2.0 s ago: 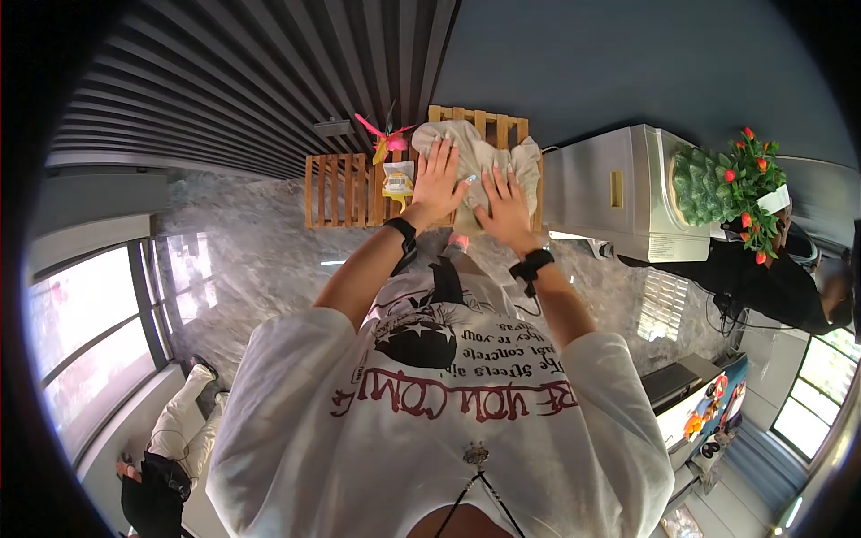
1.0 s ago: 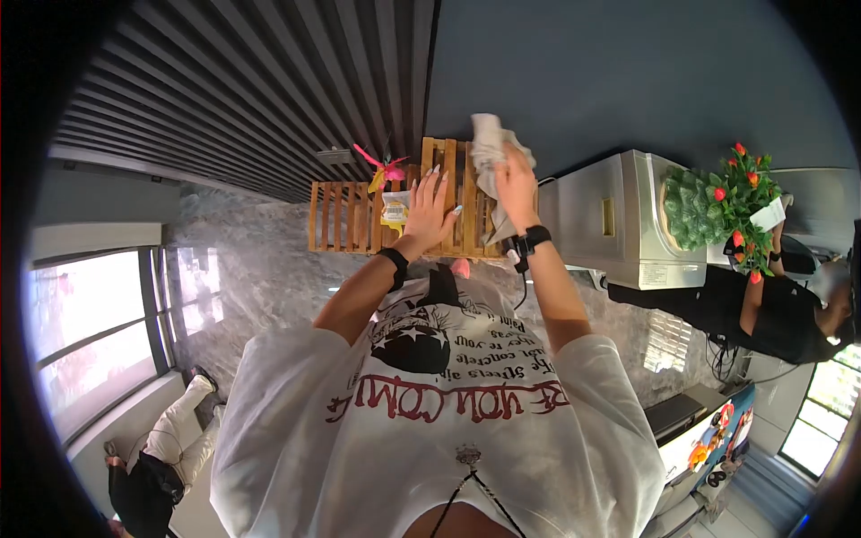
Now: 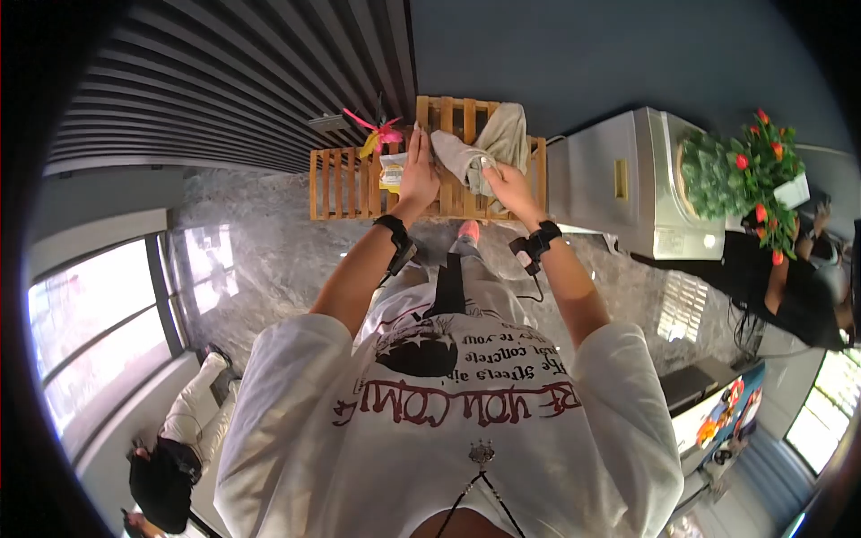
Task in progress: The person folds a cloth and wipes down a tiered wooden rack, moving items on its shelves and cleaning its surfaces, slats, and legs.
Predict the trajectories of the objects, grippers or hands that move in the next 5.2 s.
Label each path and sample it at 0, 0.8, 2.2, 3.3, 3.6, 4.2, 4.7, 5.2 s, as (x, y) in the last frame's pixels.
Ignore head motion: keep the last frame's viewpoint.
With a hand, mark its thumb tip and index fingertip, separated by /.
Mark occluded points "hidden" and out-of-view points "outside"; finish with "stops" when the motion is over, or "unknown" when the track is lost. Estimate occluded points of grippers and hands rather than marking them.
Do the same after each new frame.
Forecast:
beige cloth: (484, 151) (627, 156) (510, 151) (541, 169) (579, 162) (497, 205) (501, 196) (575, 162)
left hand: (432, 161)/(425, 129) (433, 161)/(423, 128) (429, 160)/(424, 130) (521, 180)/(514, 171) (520, 170)/(507, 167) (511, 177)/(508, 184) (457, 161)/(472, 169) (479, 146)/(486, 116)
right hand: (483, 165)/(483, 169) (713, 176)/(699, 146) (534, 175)/(531, 187) (609, 126)/(583, 139) (669, 132)/(636, 136) (520, 157)/(519, 160) (551, 207)/(545, 203) (618, 215)/(618, 205)

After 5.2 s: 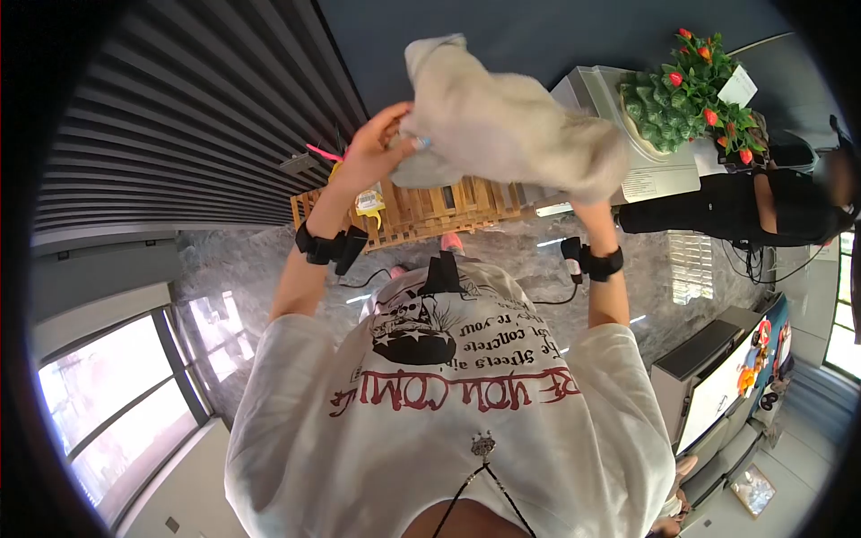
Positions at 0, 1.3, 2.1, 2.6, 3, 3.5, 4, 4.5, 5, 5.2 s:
beige cloth: (509, 124) (499, 215) (460, 158) (460, 146) (436, 184) (437, 170) (436, 163) (445, 167) (408, 165) (407, 162)
left hand: (417, 134)/(418, 108) (438, 207)/(453, 211) (378, 117)/(377, 113) (378, 198)/(379, 177) (387, 215)/(386, 199) (425, 197)/(416, 163) (430, 201)/(418, 165) (429, 202)/(418, 166) (413, 208)/(413, 194) (416, 207)/(407, 189)
right hand: (570, 163)/(566, 153) (525, 167)/(506, 147) (616, 88)/(600, 63) (604, 168)/(610, 140) (527, 173)/(528, 154) (494, 195)/(477, 221) (479, 180)/(484, 170) (512, 189)/(521, 186) (446, 198)/(443, 160) (448, 189)/(449, 155)

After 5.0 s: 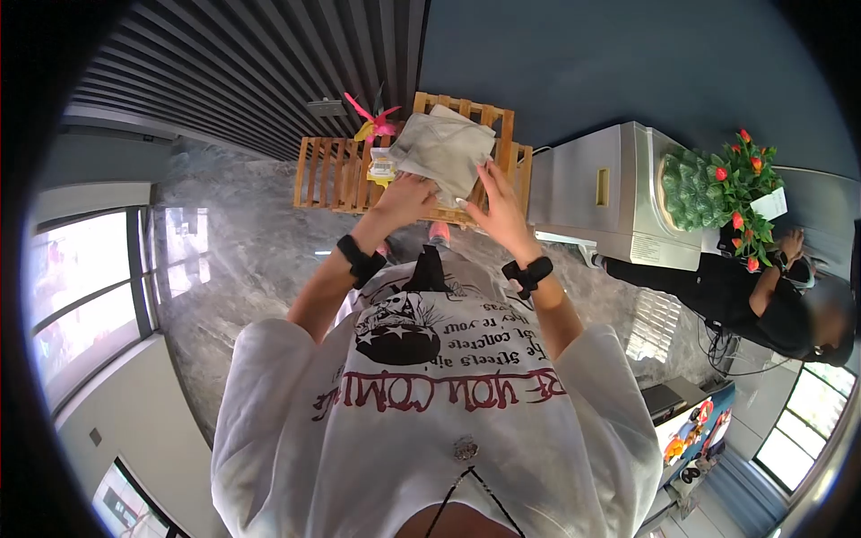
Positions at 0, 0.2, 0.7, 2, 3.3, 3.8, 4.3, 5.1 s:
beige cloth: (444, 152) (444, 148) (445, 146) hidden (427, 110) (434, 129) (501, 130) (469, 121)
left hand: (432, 195)/(436, 181) (439, 197)/(435, 175) (465, 201)/(464, 158) outside/(382, 526) (420, 177)/(400, 146) (418, 174)/(406, 157) (421, 174)/(399, 146) (419, 176)/(400, 154)
right hand: (469, 198)/(481, 161) (473, 189)/(487, 157) (495, 190)/(500, 167) unknown

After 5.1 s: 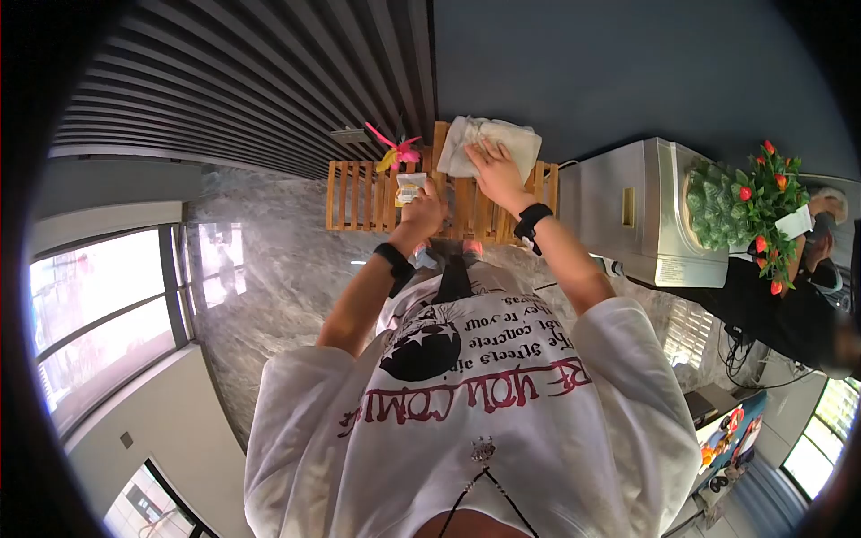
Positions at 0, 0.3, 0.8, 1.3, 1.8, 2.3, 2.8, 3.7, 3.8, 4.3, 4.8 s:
beige cloth: (490, 147) (490, 200) (530, 132) (510, 143) (508, 142) (510, 150) (539, 181) (514, 164) (513, 183) (516, 153) (465, 112)
left hand: (445, 203)/(425, 181) (444, 215)/(424, 180) (446, 203)/(425, 184) (447, 202)/(426, 180) (444, 215)/(438, 189) (442, 207)/(436, 195) (444, 211)/(431, 197) (446, 209)/(430, 185) (446, 213)/(430, 185) (476, 211)/(468, 172) (474, 222)/(466, 184)
right hand: (480, 171)/(468, 141) (487, 228)/(469, 202) (530, 149)/(534, 125) (495, 148)/(489, 119) (489, 147)/(493, 117) (495, 167)/(494, 140) (548, 184)/(543, 180) (513, 192)/(514, 160) (515, 213)/(515, 180) (514, 159)/(521, 138) (479, 124)/(478, 91)

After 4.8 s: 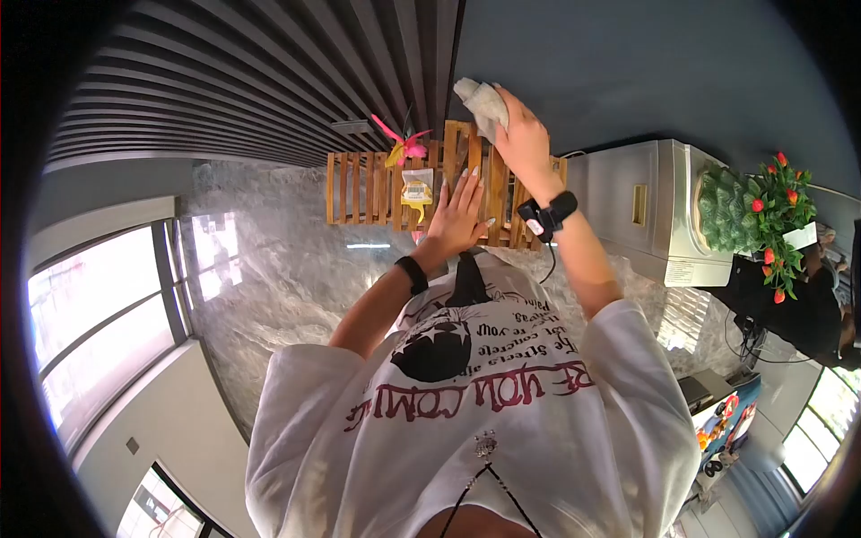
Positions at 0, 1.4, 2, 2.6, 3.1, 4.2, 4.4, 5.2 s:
beige cloth: (483, 108) (474, 120) (492, 185) (549, 186) (458, 146) (547, 245) (617, 230) (554, 208)
left hand: (487, 219)/(480, 180) (482, 223)/(492, 203) (489, 272)/(494, 262) outside (398, 461)/(418, 445) (455, 238)/(448, 227) (512, 272)/(511, 260) (540, 252)/(537, 234)
right hand: (498, 120)/(498, 86) (484, 132)/(477, 104) (502, 206)/(502, 174) (566, 188)/(566, 171) (450, 172)/(432, 146) (575, 252)/(566, 239) (620, 240)/(622, 223) (550, 231)/(542, 207)

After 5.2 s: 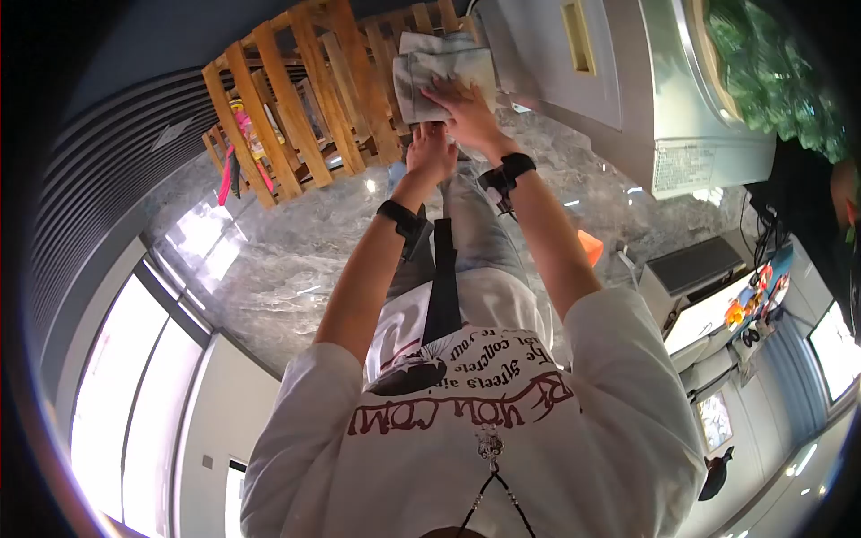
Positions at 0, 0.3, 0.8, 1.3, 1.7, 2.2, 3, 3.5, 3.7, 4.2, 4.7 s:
beige cloth: (444, 78) (450, 117) (469, 85) (432, 17) (464, 104) (420, 2) (411, 19) (398, 28) (396, 29) (398, 29) (414, 55)
left hand: (454, 140)/(442, 118) (448, 160)/(445, 135) (451, 151)/(451, 129) (475, 142)/(466, 125) (472, 157)/(463, 132) (463, 114)/(452, 105) (428, 102)/(404, 82) (409, 71)/(386, 57) (429, 38)/(380, 17) (434, 45)/(405, 15) (422, 90)/(409, 60)
right hand: (452, 111)/(422, 84) (444, 154)/(432, 122) (485, 121)/(493, 82) (452, 44)/(432, 14) (482, 144)/(466, 116) (419, 24)/outside (424, 45)/(428, 20) (409, 72)/(400, 52) (454, 49)/(466, 18) (458, 46)/(457, 45) (462, 61)/(460, 50)

